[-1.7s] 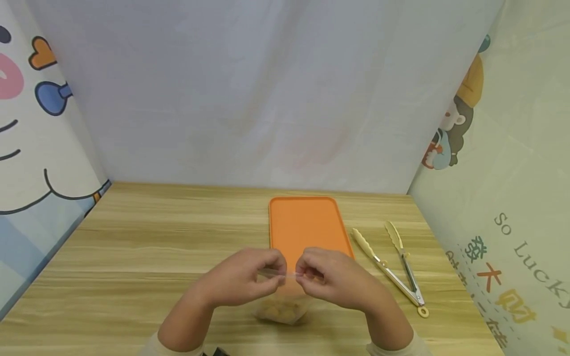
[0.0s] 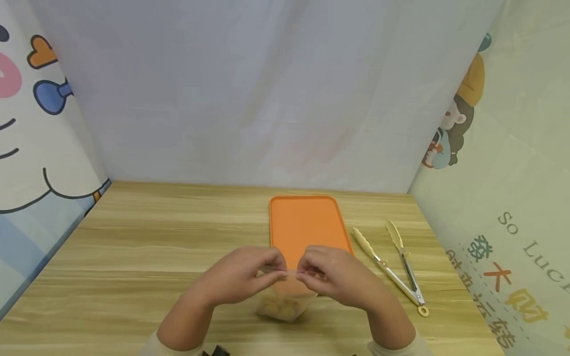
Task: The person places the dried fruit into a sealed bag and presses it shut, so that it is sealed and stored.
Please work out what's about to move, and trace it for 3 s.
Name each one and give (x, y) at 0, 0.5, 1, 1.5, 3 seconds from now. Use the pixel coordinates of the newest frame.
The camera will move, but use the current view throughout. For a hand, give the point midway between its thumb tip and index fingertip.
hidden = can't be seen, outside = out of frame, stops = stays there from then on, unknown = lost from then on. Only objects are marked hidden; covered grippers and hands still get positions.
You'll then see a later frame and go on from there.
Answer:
clear zip bag of dried fruit: (286, 297) (288, 291) (286, 286) (281, 284) (245, 260)
left hand: (282, 270) (268, 262) (258, 257) (251, 263) (223, 222)
right hand: (295, 271) (307, 266) (316, 261) (314, 262) (272, 222)

